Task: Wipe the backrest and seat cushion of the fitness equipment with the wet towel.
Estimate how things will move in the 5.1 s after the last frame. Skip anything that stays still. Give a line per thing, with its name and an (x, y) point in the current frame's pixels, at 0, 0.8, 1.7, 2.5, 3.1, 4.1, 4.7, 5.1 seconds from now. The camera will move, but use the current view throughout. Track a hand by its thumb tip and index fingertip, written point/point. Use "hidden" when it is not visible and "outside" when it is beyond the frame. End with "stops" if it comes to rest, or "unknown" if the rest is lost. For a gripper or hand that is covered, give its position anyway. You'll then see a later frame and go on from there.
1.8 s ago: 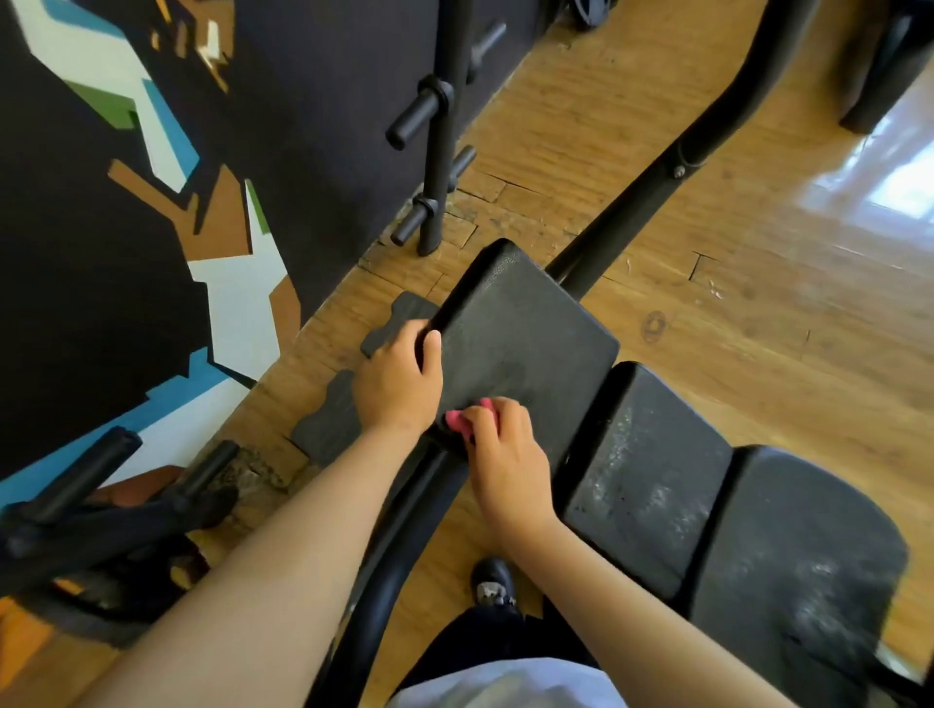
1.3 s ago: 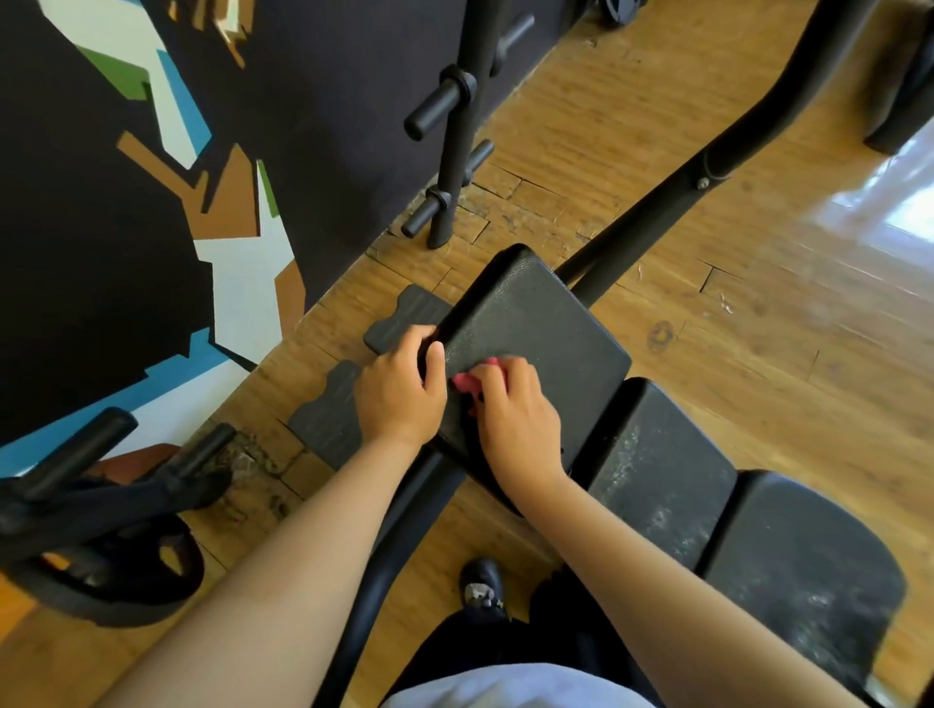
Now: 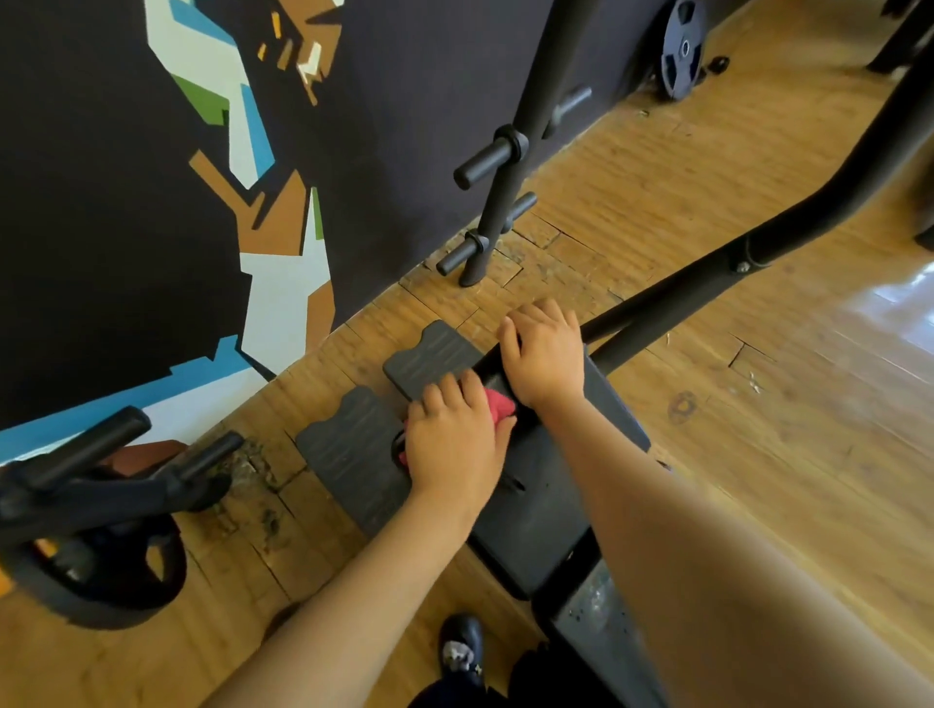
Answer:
pink towel with black trim: (489, 409) (464, 423) (451, 480) (464, 499) (503, 481) (569, 563) (597, 546) (532, 571)
left hand: (507, 410)/(455, 367) (467, 423)/(441, 388) (510, 507)/(522, 474) (501, 480)/(517, 467) (493, 515)/(495, 489) (568, 563)/(574, 557) (580, 534)/(594, 519) (539, 592)/(543, 588)
right hand: (511, 315)/(509, 347) (515, 316)/(508, 342) (517, 317)/(510, 343) (607, 352)/(602, 356) (607, 351)/(595, 391) (609, 355)/(592, 389) stops

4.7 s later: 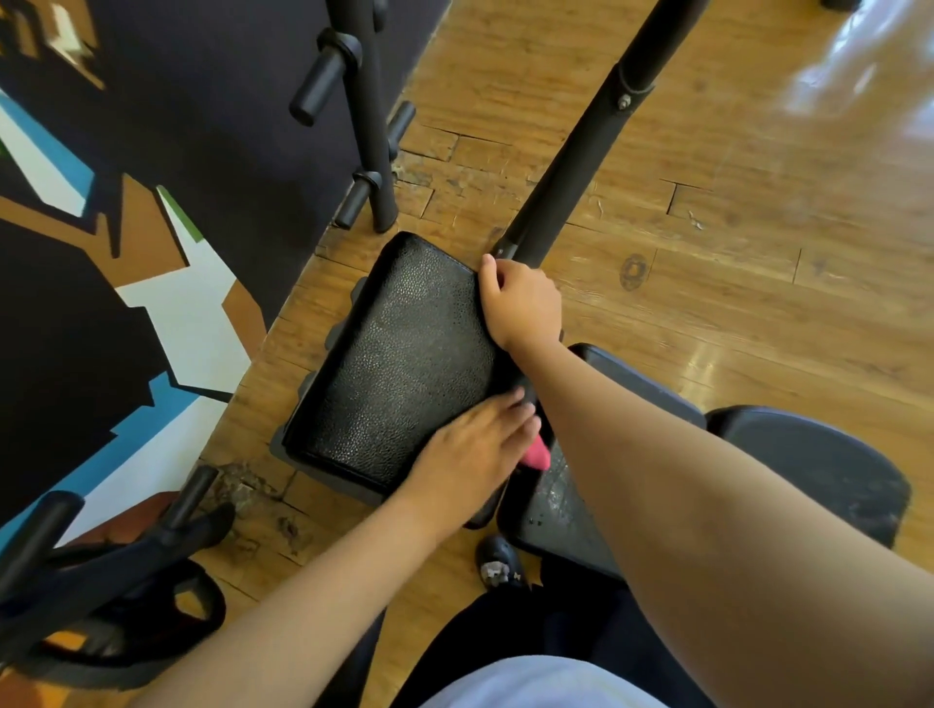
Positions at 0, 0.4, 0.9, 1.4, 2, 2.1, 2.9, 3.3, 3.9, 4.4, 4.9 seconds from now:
pink towel with black trim: (531, 453) (470, 502) (368, 464) (404, 477) (443, 501) (432, 507) (291, 561) (277, 511) (332, 496) (433, 527) (488, 545)
left hand: (509, 448)/(525, 427) (478, 520)/(489, 513) (357, 468)/(385, 440) (464, 488)/(476, 478) (424, 514)/(436, 475) (422, 514)/(428, 471) (255, 599)/(297, 539) (240, 471)/(254, 478) (311, 459)/(306, 475) (405, 507)/(412, 520) (459, 524)/(463, 544)
right hand: (489, 255)/(487, 292) (490, 256)/(487, 294) (491, 256)/(494, 299) (492, 255)/(490, 295) (459, 431)/(456, 434) (436, 474)/(434, 485) (324, 538)/(303, 527) (311, 505)/(284, 515) (358, 503)/(337, 498) (451, 535)/(435, 537) (518, 545)/(515, 538)

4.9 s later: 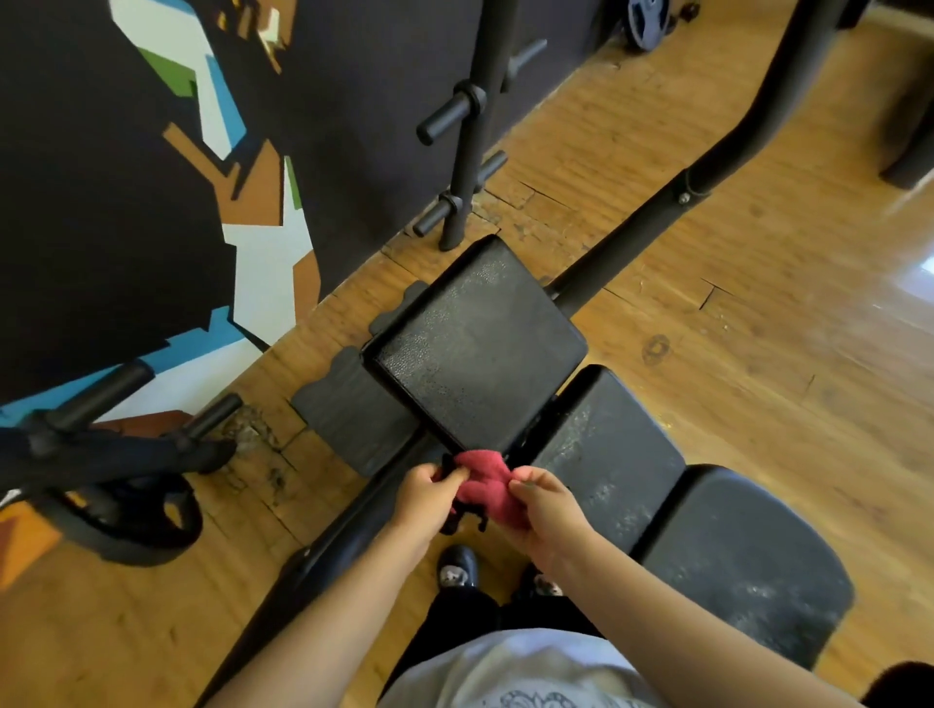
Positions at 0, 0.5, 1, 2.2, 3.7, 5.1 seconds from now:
pink towel with black trim: (486, 486) (474, 357) (369, 339) (584, 331) (595, 367) (517, 507)
left hand: (465, 468)/(463, 484) (468, 369)/(462, 363) (368, 333)/(364, 329) (584, 308)/(577, 315) (575, 373)/(585, 386) (481, 502)/(504, 506)
right hand: (510, 491)/(512, 479) (489, 370)/(493, 339) (380, 308)/(362, 303) (591, 329)/(579, 341) (595, 360)/(598, 344) (526, 487)/(523, 462)

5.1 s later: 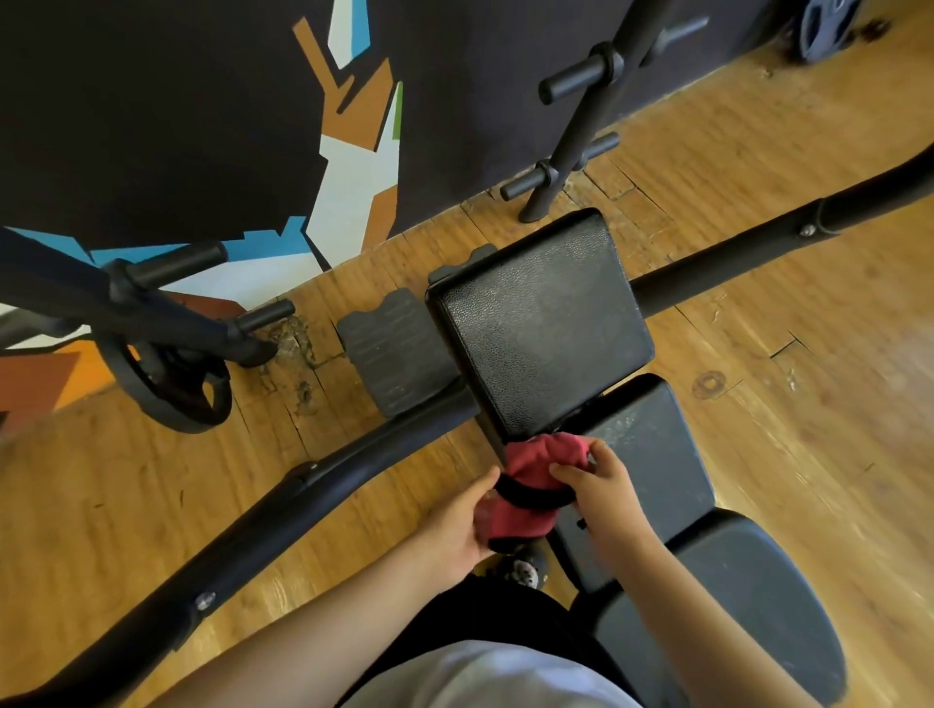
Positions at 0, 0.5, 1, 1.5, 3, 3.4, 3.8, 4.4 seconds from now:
pink towel with black trim: (534, 486) (552, 505) (540, 488) (534, 471) (664, 403) (671, 414) (675, 440) (670, 468)
left hand: (500, 470)/(521, 481) (518, 480)/(529, 474) (506, 467)/(507, 461) (515, 468)/(523, 452) (651, 390)/(643, 370) (671, 420)/(661, 364) (692, 419)/(686, 393) (710, 454)/(701, 447)
right hand: (549, 471)/(554, 446) (546, 490)/(546, 460) (569, 454)/(542, 450) (549, 450)/(535, 436) (684, 382)/(654, 368) (682, 388)/(658, 375) (690, 416)/(668, 409) (713, 453)/(689, 451)

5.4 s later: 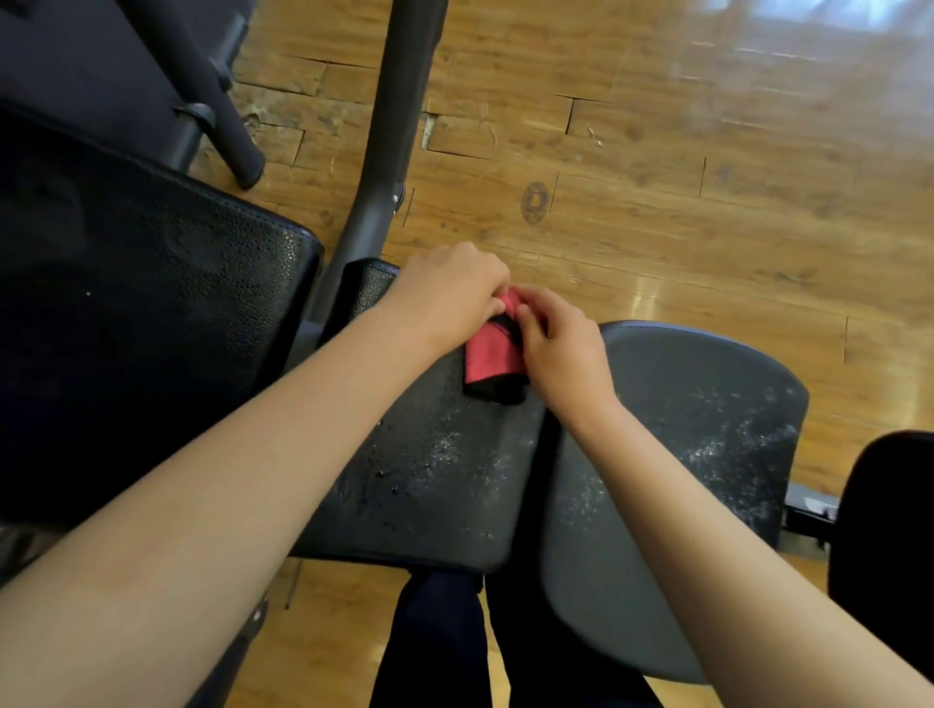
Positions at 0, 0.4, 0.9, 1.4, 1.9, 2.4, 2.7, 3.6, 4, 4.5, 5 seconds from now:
pink towel with black trim: (496, 350) (387, 325) (315, 693) (311, 600) (410, 596) (501, 589) (526, 567) (589, 361) (497, 289) (408, 308) (385, 327)
left hand: (508, 295)/(505, 290) (355, 298)/(360, 279) (291, 647)/(303, 616) (288, 550)/(293, 539) (382, 548)/(401, 566) (469, 592)/(488, 576) (492, 581)/(508, 576) (541, 501)/(547, 485) (261, 428)/(241, 384) (228, 363)/(163, 297) (230, 361)/(162, 296)
right hand: (521, 304)/(505, 285) (391, 285)/(365, 243) (298, 683)/(275, 674) (295, 604)/(257, 604) (409, 587)/(383, 581) (507, 568)/(475, 612) (522, 552)/(508, 568) (590, 349)/(578, 348) (507, 299)/(481, 272) (372, 357)/(378, 294) (394, 370)/(353, 322)

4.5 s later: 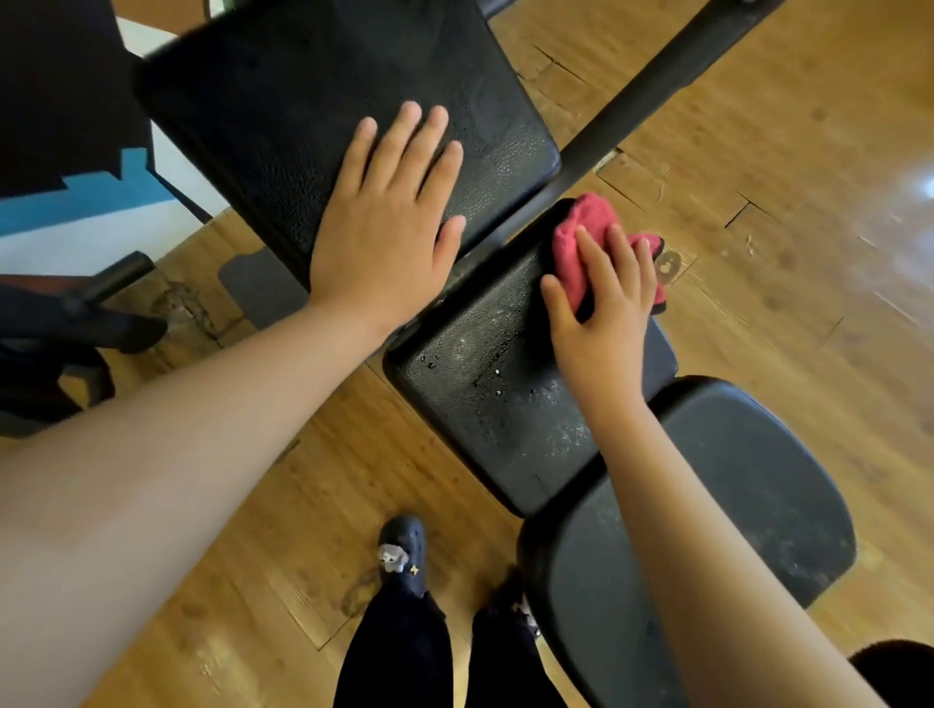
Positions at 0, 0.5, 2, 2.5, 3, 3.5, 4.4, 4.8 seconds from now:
pink towel with black trim: (601, 255) (569, 262) (633, 340) (648, 391) (639, 409) (622, 356) (562, 278) (529, 303)
right hand: (550, 277)/(579, 233) (552, 300)/(547, 243) (602, 377)/(617, 322) (625, 435)/(637, 368) (614, 453)/(639, 383) (578, 382)/(591, 335) (529, 309)/(526, 262) (504, 336)/(497, 289)

